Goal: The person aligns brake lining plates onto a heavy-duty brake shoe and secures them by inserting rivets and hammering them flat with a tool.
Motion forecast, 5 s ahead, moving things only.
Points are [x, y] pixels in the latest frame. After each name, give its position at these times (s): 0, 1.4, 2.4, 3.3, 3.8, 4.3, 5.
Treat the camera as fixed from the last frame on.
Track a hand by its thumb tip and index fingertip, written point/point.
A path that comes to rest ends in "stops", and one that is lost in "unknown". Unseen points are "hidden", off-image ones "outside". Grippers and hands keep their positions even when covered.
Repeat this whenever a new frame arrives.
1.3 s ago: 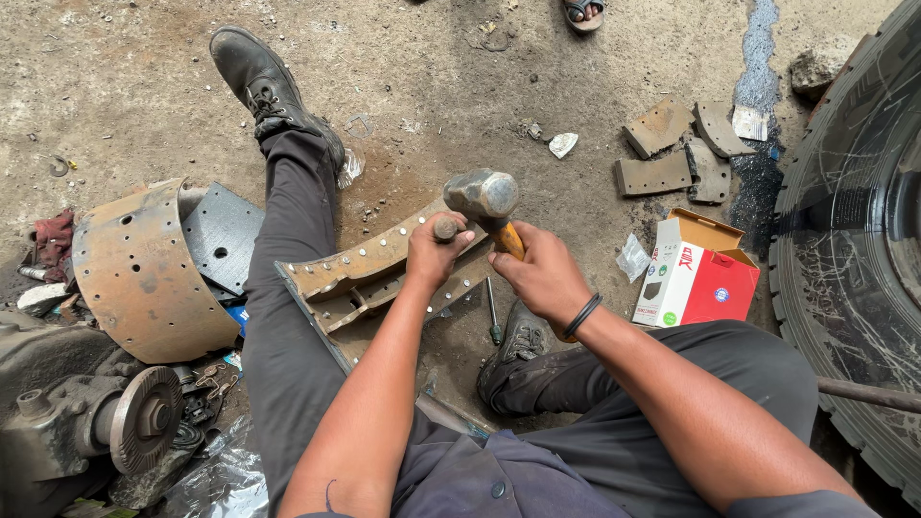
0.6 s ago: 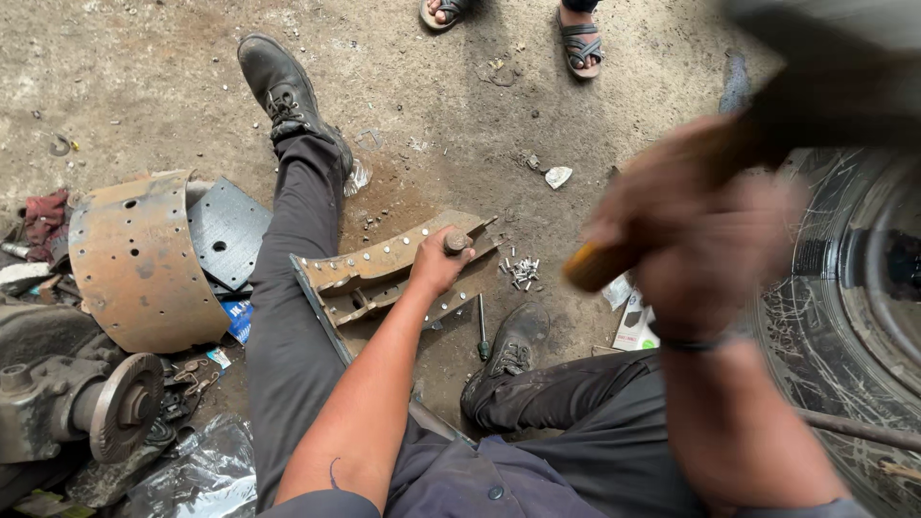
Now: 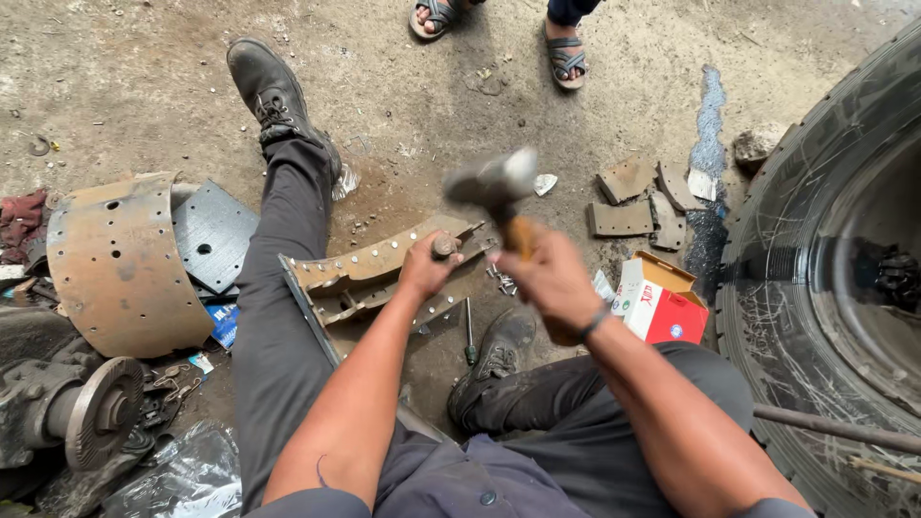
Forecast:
hammer with yellow wooden handle: [507, 213] [485, 213] [547, 250] [544, 305] stops
steel rivet punch: [443, 248] [442, 250] [440, 246] hidden hidden [439, 270] [439, 270]
left hand: [463, 255]/[457, 240] [463, 258]/[455, 238] [461, 258]/[449, 242] [445, 356]/[429, 341] [473, 350]/[472, 340] [363, 238]/[350, 224] [349, 233]/[335, 225]
right hand: [491, 258]/[504, 261] [476, 276]/[484, 261] [535, 263]/[537, 266] [483, 304]/[483, 298] [477, 298]/[477, 301] [478, 296]/[477, 296] [469, 307]/[471, 307]

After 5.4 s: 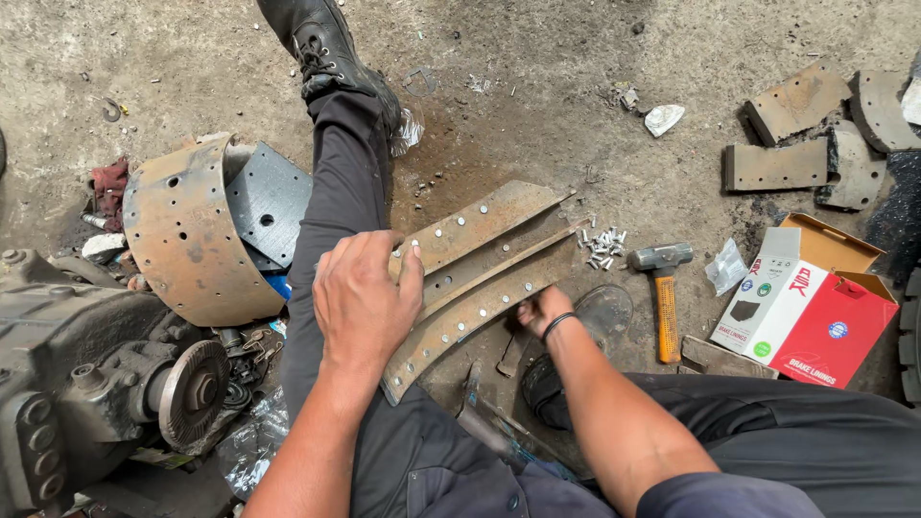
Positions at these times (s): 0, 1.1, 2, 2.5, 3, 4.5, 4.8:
left hand: [414, 250]/[398, 243] [418, 273]/[404, 270] [417, 286]/[398, 278] [418, 311]/[401, 300] [408, 307]/[401, 301] [409, 296]/[398, 295] [403, 289]/[395, 287]
right hand: [538, 279]/[529, 284] [473, 277]/[447, 273] [471, 280]/[443, 277] [476, 276]/[445, 271] [456, 275]/[431, 264] [434, 292]/[422, 285] [441, 283]/[430, 277]

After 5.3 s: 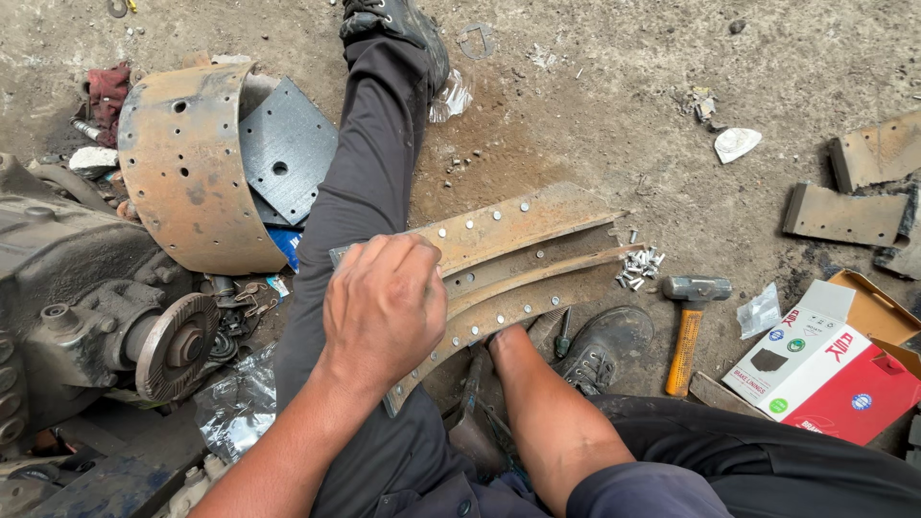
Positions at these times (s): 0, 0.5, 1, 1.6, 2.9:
rusty brake shoe with riveted lining: [478, 278] [498, 302] [504, 294] [503, 284] [466, 253]
left hand: [430, 272]/[431, 261] [432, 271]/[432, 259] [428, 266]/[432, 256] [428, 263]/[433, 250] [504, 248]/[497, 232]
right hand: [471, 271]/[460, 266] [577, 299]/[572, 299] [598, 291]/[600, 287] [600, 288]/[606, 288] [571, 261]/[530, 252]

